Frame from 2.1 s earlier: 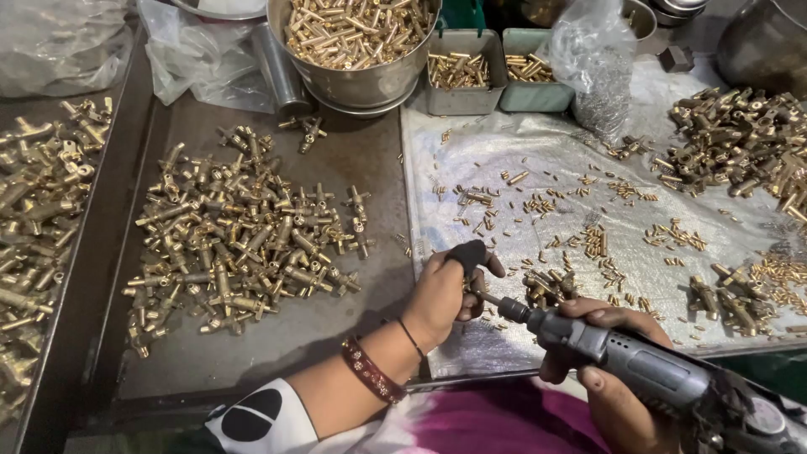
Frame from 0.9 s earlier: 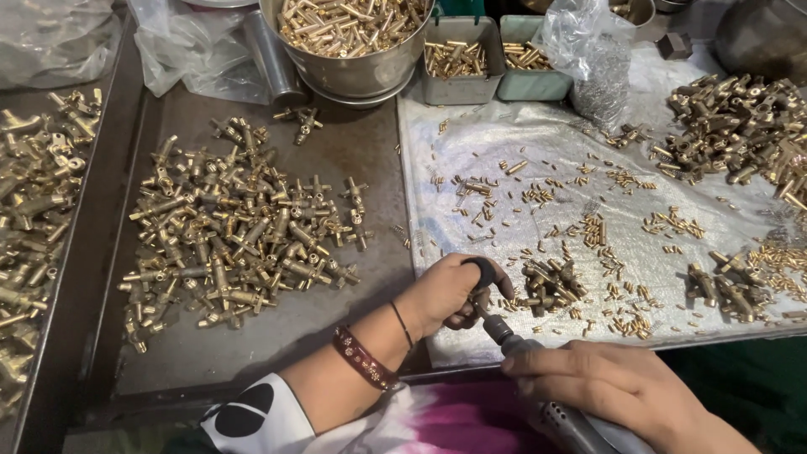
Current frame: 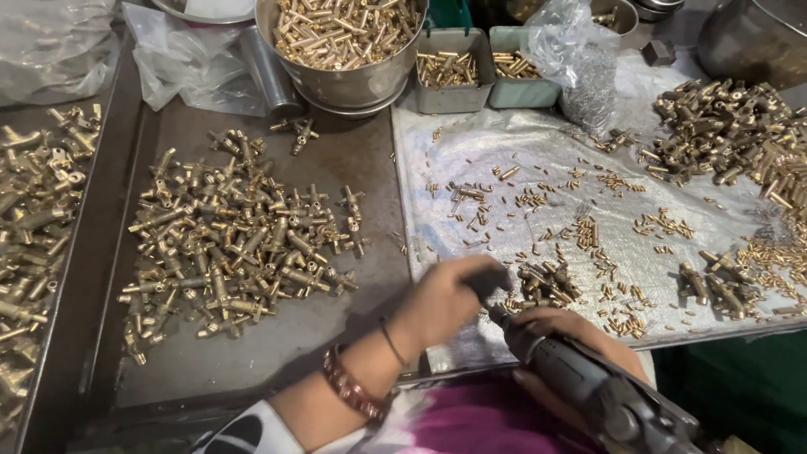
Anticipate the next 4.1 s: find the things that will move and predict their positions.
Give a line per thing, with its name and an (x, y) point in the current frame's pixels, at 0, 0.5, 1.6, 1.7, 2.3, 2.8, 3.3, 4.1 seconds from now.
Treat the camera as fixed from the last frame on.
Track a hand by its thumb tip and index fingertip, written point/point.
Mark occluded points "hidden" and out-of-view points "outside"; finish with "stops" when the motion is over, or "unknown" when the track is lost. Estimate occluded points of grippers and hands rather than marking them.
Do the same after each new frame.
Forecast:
grey pneumatic screwdriver: (586, 385) (610, 362) (628, 420) (628, 419) (554, 410) (553, 415) (557, 416) (644, 410)
brass valve fittings: hidden hidden (465, 305) (465, 308) (472, 329) (471, 334) (474, 334) (571, 372)
left hand: (479, 299)/(510, 282) (588, 428)/(620, 317) (477, 257)/(507, 297) (474, 259)/(510, 295) (494, 293)/(520, 320) (499, 301)/(518, 331) (501, 300)/(519, 333) (597, 428)/(636, 368)
right hand: (519, 378)/(534, 331) (487, 426)/(490, 390) (668, 415)/(620, 369) (683, 413)/(612, 385) outside/(533, 426) outside/(540, 430) outside/(546, 427) (654, 450)/(652, 404)

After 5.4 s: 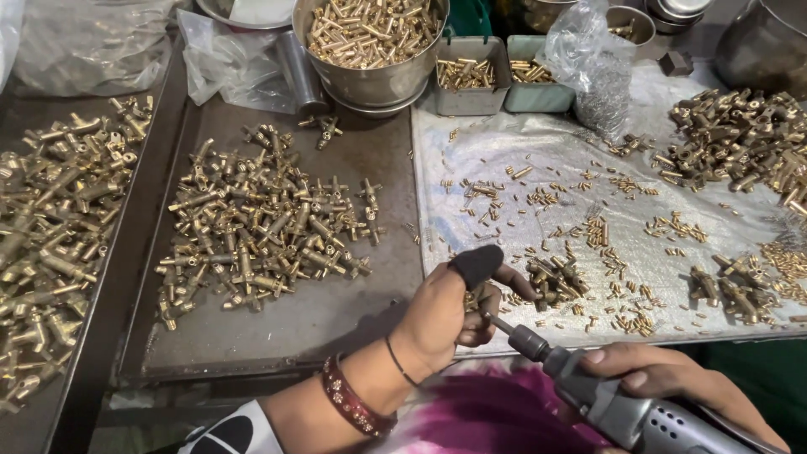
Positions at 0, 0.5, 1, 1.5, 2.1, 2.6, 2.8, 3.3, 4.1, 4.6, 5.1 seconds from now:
grey pneumatic screwdriver: (643, 422) (623, 431) (566, 406) (562, 407) (564, 409) (607, 425) (623, 429) (630, 405) (664, 401) (670, 410) (692, 362)
brass valve fittings: (475, 299) (479, 305) (482, 313) (479, 317) (481, 322) hidden hidden hidden hidden hidden hidden
brass valve fittings: hidden hidden hidden hidden hidden (550, 282) (550, 282) (540, 267) (511, 291) (508, 296) (509, 306)
left hand: (489, 252)/(524, 297) (496, 270)/(535, 298) (503, 280)/(533, 318) (507, 286)/(536, 323) (514, 290)/(538, 323) (468, 268)/(475, 242) (520, 314)/(521, 298) (533, 282)/(537, 264) (521, 265)/(524, 282) (517, 251)/(542, 291) (506, 279)/(548, 281)
right hand: (674, 428)/(636, 381) (657, 428)/(628, 407) outside/(577, 445) outside/(552, 423) outside/(553, 435) (625, 447)/(602, 404) (653, 449)/(622, 402) (663, 409)/(630, 378) (613, 409)/(646, 358) (639, 426)/(656, 370) (688, 369)/(661, 317)

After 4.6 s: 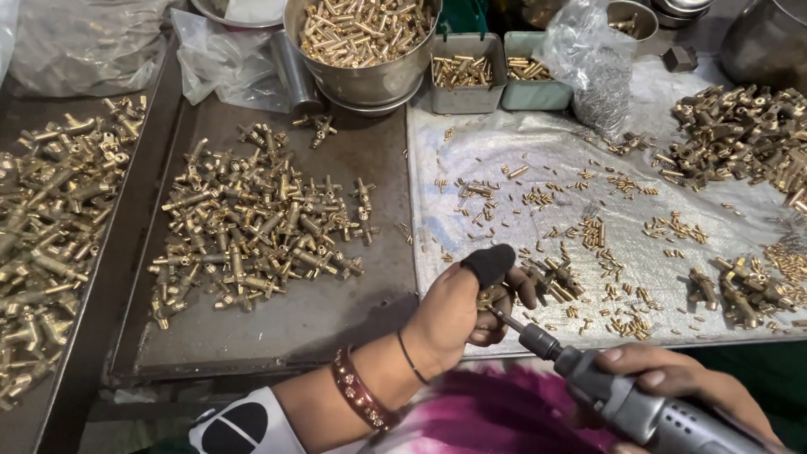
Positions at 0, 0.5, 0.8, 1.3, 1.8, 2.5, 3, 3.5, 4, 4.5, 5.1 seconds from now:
grey pneumatic screwdriver: (656, 416) (681, 367) (681, 372) (635, 416) (574, 421) (666, 397) (669, 406) (657, 407) (598, 359) (545, 347) (567, 369)
brass valve fittings: hidden hidden hidden (541, 276) (554, 275) (506, 290) (503, 295) (512, 312) hidden hidden hidden
brass valve fittings: hidden hidden hidden hidden hidden (567, 269) (567, 269) (567, 269) (567, 269) (580, 301) (541, 247)
left hand: (501, 252)/(527, 294) (489, 282)/(531, 284) (483, 297)/(527, 278) (381, 211)/(374, 208) (522, 279)/(552, 270) (517, 260)/(525, 291) (518, 259)/(540, 290) (513, 294)/(541, 310) (447, 243)/(446, 219) (566, 294)/(571, 291) (537, 249)/(541, 236)
right hand: (625, 432)/(641, 376) (676, 374)/(651, 320) (665, 385)/(649, 328) (584, 427)/(604, 368) (598, 432)/(570, 393) (612, 402)/(647, 351) (615, 414)/(648, 360) (610, 416)/(635, 364) (548, 362)/(575, 326) (559, 341)/(542, 325) (565, 372)/(549, 351)

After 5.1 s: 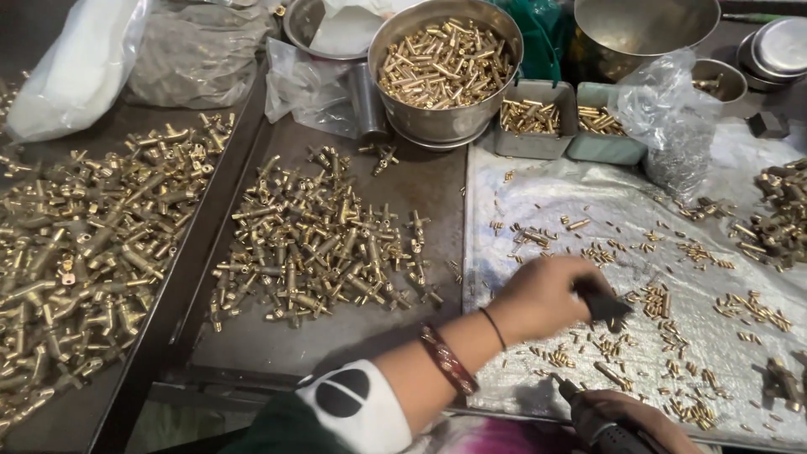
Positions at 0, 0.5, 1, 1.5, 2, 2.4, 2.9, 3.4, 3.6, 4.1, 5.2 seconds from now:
grey pneumatic screwdriver: (612, 435) (644, 433) (701, 413) (685, 415) (691, 411) (691, 416) (704, 414) (664, 376) stops
brass valve fittings: (608, 311) (521, 266) (523, 296) (535, 311) (525, 298) (531, 313) (523, 302) hidden hidden hidden hidden
heap of brass valve fittings: (318, 242) (318, 242) (318, 242) (318, 242) (318, 242) (318, 242) (318, 242) (318, 242) (322, 249) (303, 234) (312, 227)
left hand: (598, 308)/(605, 295) (531, 284)/(541, 267) (547, 281)/(544, 301) (547, 290)/(559, 320) (535, 267)/(559, 305) (535, 293)/(562, 306) (523, 290)/(549, 307) (353, 247)/(363, 220) (461, 293)/(468, 255) (382, 246)/(389, 220) (460, 281)/(461, 264)
right hand: (609, 438)/(593, 411) (593, 429)/(618, 391) (661, 425)/(697, 365) (636, 412)/(668, 370) (650, 413)/(667, 364) (648, 418)/(665, 369) (670, 416)/(673, 368) (668, 367)/(627, 355) (653, 358)/(620, 350) (651, 373)/(619, 357) (638, 373)/(603, 354)

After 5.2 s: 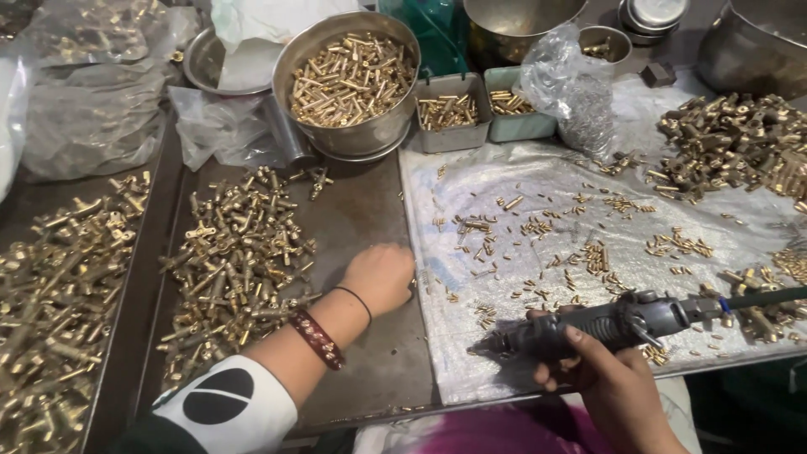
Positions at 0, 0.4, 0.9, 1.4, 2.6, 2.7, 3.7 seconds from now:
left hand: (401, 286)/(400, 270) (482, 252)/(474, 220) (387, 287)/(404, 257) (400, 288)/(401, 277) (392, 204)/(383, 198) (393, 203)/(385, 198) (487, 262)/(454, 204)
right hand: (572, 333)/(542, 322) (571, 331)/(554, 340) (565, 333)/(550, 339) (565, 330)/(563, 349) (554, 328)/(532, 322) (553, 327)/(533, 321) (563, 331)/(549, 335)

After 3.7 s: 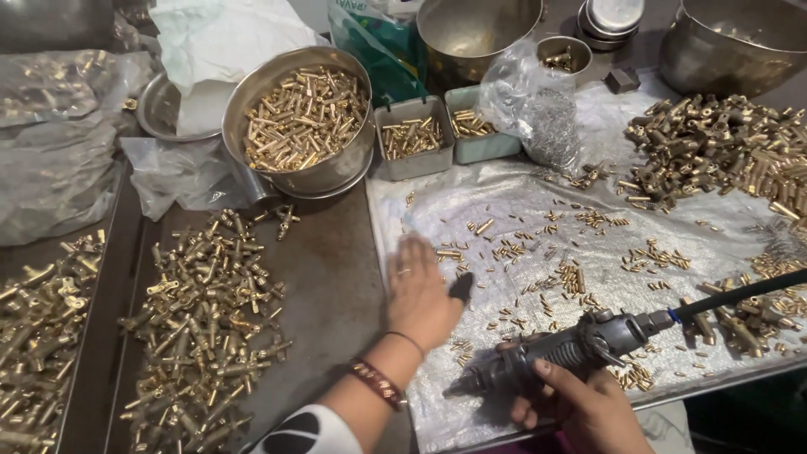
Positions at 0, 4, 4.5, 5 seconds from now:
small brass pins: (561, 274) (575, 282) (583, 260) (598, 240)
left hand: (459, 296)/(421, 237) (545, 378)/(607, 359) (557, 380)/(607, 356) (504, 337)/(511, 279)

